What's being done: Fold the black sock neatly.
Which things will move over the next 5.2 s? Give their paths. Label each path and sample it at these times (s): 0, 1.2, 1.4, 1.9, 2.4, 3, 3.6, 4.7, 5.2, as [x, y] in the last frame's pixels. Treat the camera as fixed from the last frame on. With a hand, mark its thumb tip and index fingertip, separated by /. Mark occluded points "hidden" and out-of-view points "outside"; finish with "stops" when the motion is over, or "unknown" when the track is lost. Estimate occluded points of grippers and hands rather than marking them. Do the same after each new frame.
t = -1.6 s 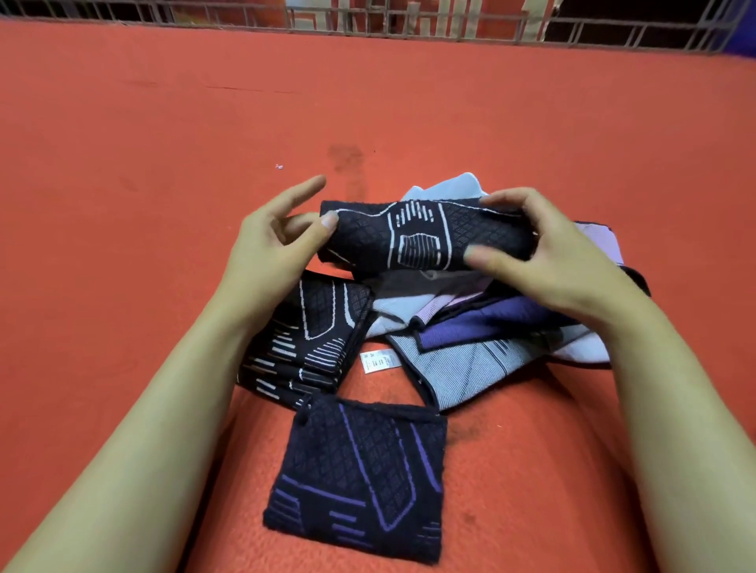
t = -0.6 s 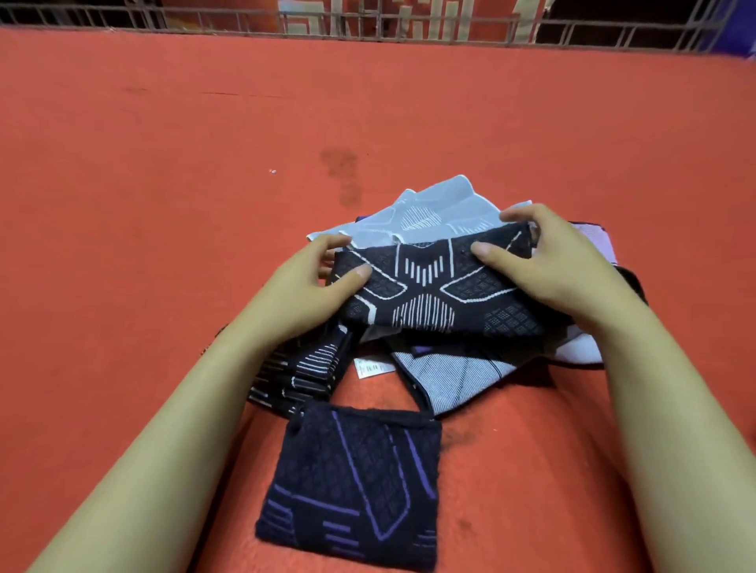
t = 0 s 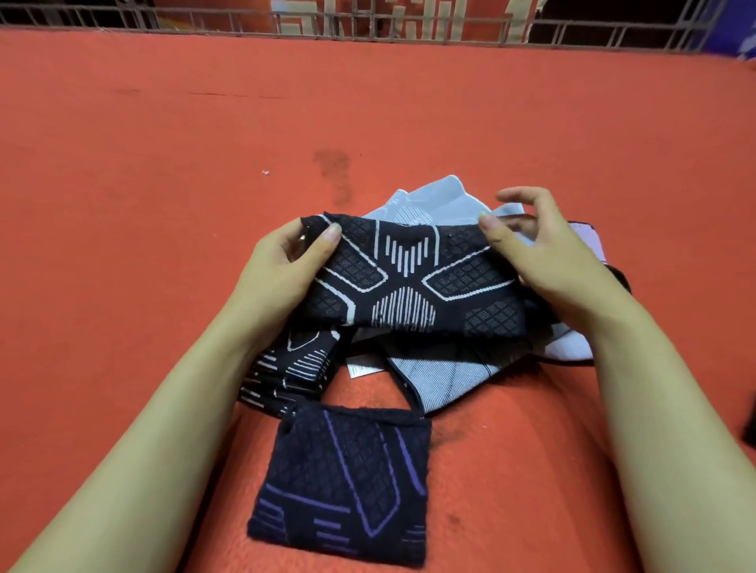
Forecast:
black sock with white pattern: [409, 276] [407, 273] [401, 262] [408, 265] [394, 267] [408, 247] [391, 276] [415, 253] [430, 279]
left hand: [335, 232]/[346, 235] [333, 234]/[336, 247] [321, 215]/[331, 224] [353, 259]/[350, 219] [374, 263]/[360, 264] [364, 244]/[380, 245] [346, 216]/[388, 234] [378, 264]/[396, 260] [375, 264]/[395, 253]
right hand: [478, 219]/[491, 198] [469, 220]/[457, 228] [477, 202]/[460, 210] [477, 224]/[500, 199] [412, 277]/[429, 281] [443, 214]/[432, 230] [422, 225]/[410, 258] [441, 243]/[423, 218] [451, 254]/[443, 244]

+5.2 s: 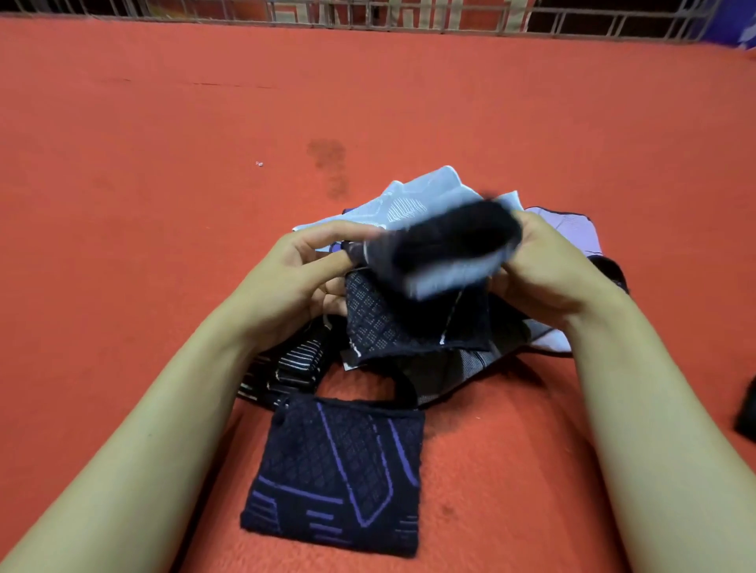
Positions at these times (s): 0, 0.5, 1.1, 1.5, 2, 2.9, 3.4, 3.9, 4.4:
black sock with white pattern: [423, 269] [416, 280] [401, 268] [401, 267] [399, 260] [392, 262] [416, 268] [388, 262] [345, 233]
left hand: [368, 255]/[388, 243] [364, 252]/[381, 241] [363, 245]/[381, 244] [400, 255]/[379, 231] [379, 251]/[406, 279] [350, 226]/[372, 215] [354, 258]/[377, 258] [325, 239]/[366, 251] [343, 276]/[349, 246]
right hand: [445, 244]/[436, 234] [456, 242]/[430, 221] [453, 204]/[418, 242] [447, 207]/[405, 231] [439, 214]/[425, 243] [422, 254]/[409, 260] [458, 245]/[465, 240] [434, 207]/[402, 232] [384, 228]/[369, 218]

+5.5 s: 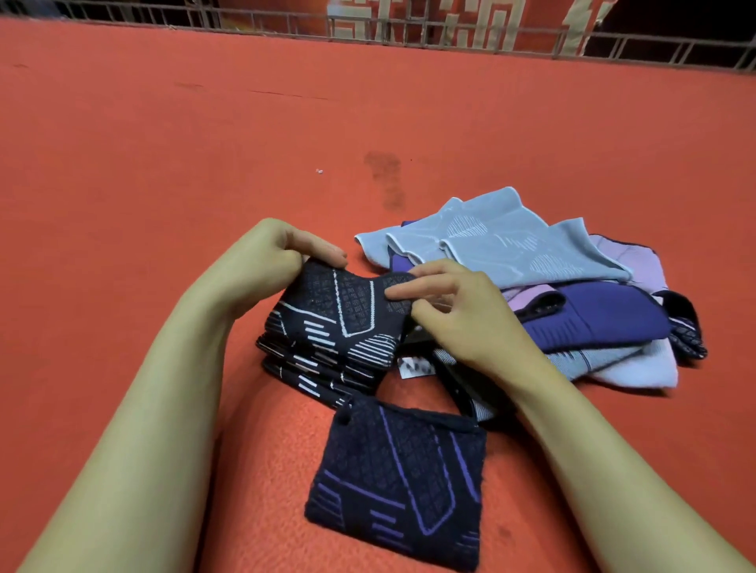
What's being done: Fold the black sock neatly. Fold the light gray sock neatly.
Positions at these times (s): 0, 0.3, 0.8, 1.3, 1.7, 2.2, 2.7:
black sock with white pattern: [340, 313] [342, 314] [372, 337] stops
light gray sock: [529, 253] [529, 253] [529, 253] [449, 247] [448, 256] [471, 246] [435, 267]
left hand: [284, 267]/[341, 266] [303, 255]/[349, 261] [385, 270]/[427, 265] [419, 263]/[416, 228] [430, 252]/[431, 247] [431, 264]/[435, 251] [442, 237]/[436, 248]
right hand: [418, 303]/[383, 291] [416, 309]/[381, 301] [463, 287]/[487, 269] [460, 251]/[444, 253] [474, 282]/[457, 280] [535, 201]/[483, 225] [438, 268]/[432, 264]

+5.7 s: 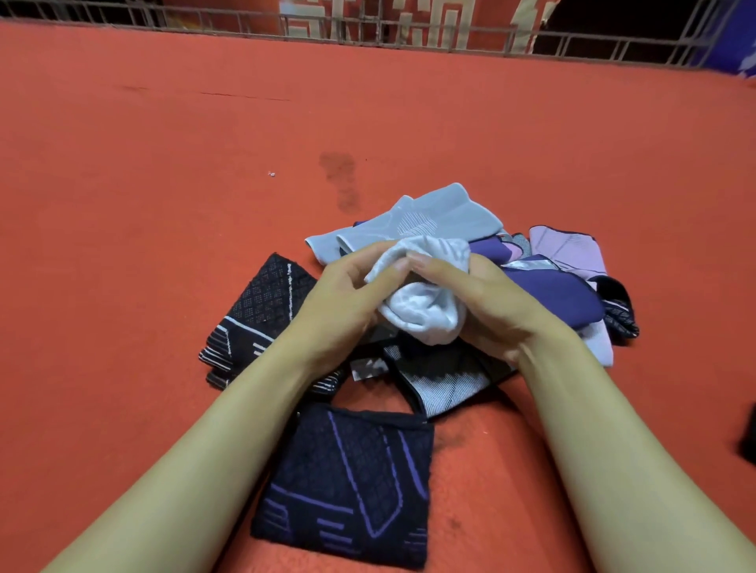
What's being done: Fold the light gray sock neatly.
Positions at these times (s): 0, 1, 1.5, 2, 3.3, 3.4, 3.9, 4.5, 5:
light gray sock: [423, 287] [424, 259] [443, 241] [429, 239] [408, 269] [408, 271] [373, 276] [357, 257] [429, 283]
left hand: [417, 253]/[436, 260] [365, 241]/[382, 240] [379, 238]/[373, 253] [362, 226]/[381, 233] [357, 225]/[373, 217] [375, 242]/[397, 241] [354, 230]/[368, 228] [321, 209]/[351, 210] [382, 248]/[398, 257]
right hand: [405, 256]/[390, 265] [478, 205]/[446, 225] [493, 202]/[471, 208] [475, 218]/[464, 223] [437, 223]/[419, 224] [434, 222]/[421, 231] [395, 265]/[387, 274] [405, 262]/[451, 296] [460, 211]/[452, 238]

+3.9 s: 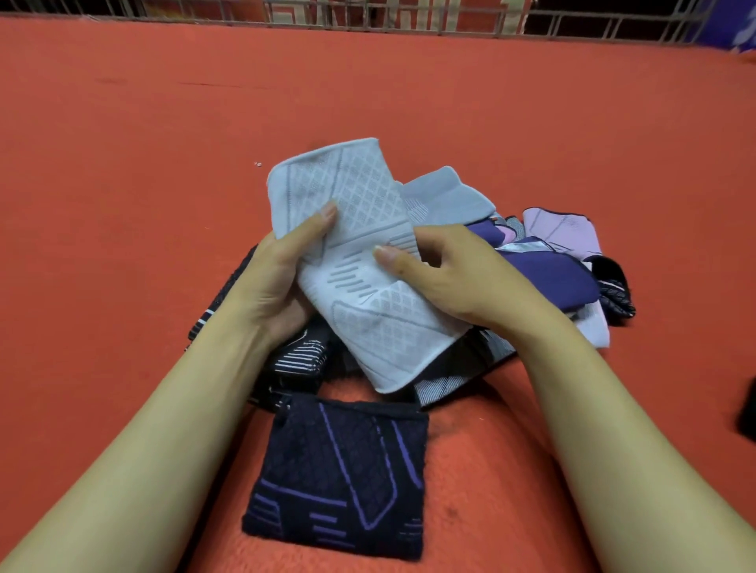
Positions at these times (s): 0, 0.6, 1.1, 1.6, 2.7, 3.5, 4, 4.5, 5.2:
light gray sock: [360, 262] [343, 243] [418, 268] [405, 282] [414, 260] [414, 243] [433, 242] [487, 370] [479, 440]
left hand: [338, 215]/[355, 213] [303, 194]/[335, 194] [368, 233]/[386, 242] [352, 215]/[373, 229] [375, 228]/[374, 267] [385, 277]/[381, 249] [380, 286]/[399, 265] [407, 354]/[427, 342] [388, 300]/[404, 305]
right hand: [382, 250]/[375, 260] [392, 247]/[441, 281] [448, 191]/[441, 220] [441, 209]/[414, 205] [444, 203]/[455, 213] [448, 243]/[432, 234] [500, 197]/[434, 234] [448, 344]/[431, 346] [438, 404]/[426, 402]

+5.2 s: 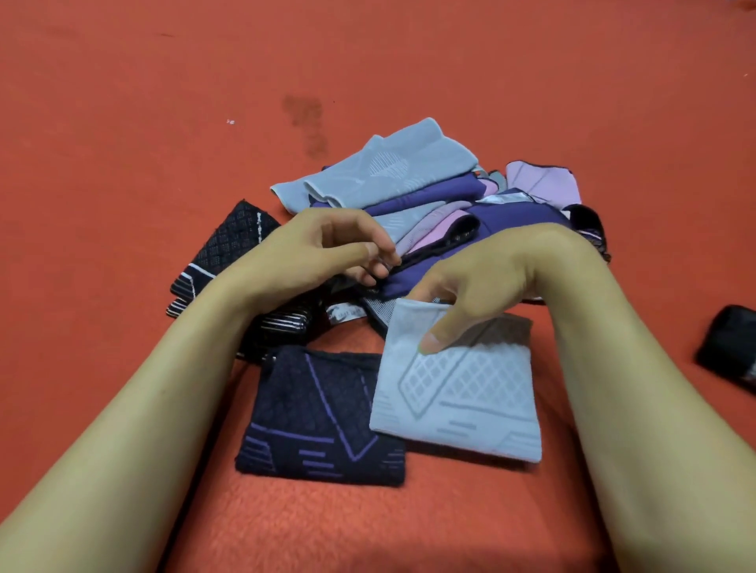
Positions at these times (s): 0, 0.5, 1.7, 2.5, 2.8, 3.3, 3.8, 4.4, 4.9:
light gray sock: [458, 380] [491, 416] [485, 412] stops
light gray sock: [392, 168] [392, 168] [392, 168] [469, 162] [465, 164] [478, 164] [477, 174] [481, 208] [480, 198]
left hand: [369, 253]/[385, 257] [360, 245]/[377, 251] [346, 238]/[356, 204] [445, 160]/[484, 120] [437, 163]/[464, 121] [455, 167]/[475, 158] [463, 202]/[478, 187] [437, 195]/[464, 197] [448, 202]/[467, 207]
right hand: [419, 349]/[408, 347] [442, 392]/[439, 387] [443, 229]/[435, 216] [475, 185]/[520, 107] [488, 160]/[484, 129] [510, 156]/[475, 145] [527, 189]/[507, 158] [496, 215]/[462, 218] [489, 217]/[472, 207]

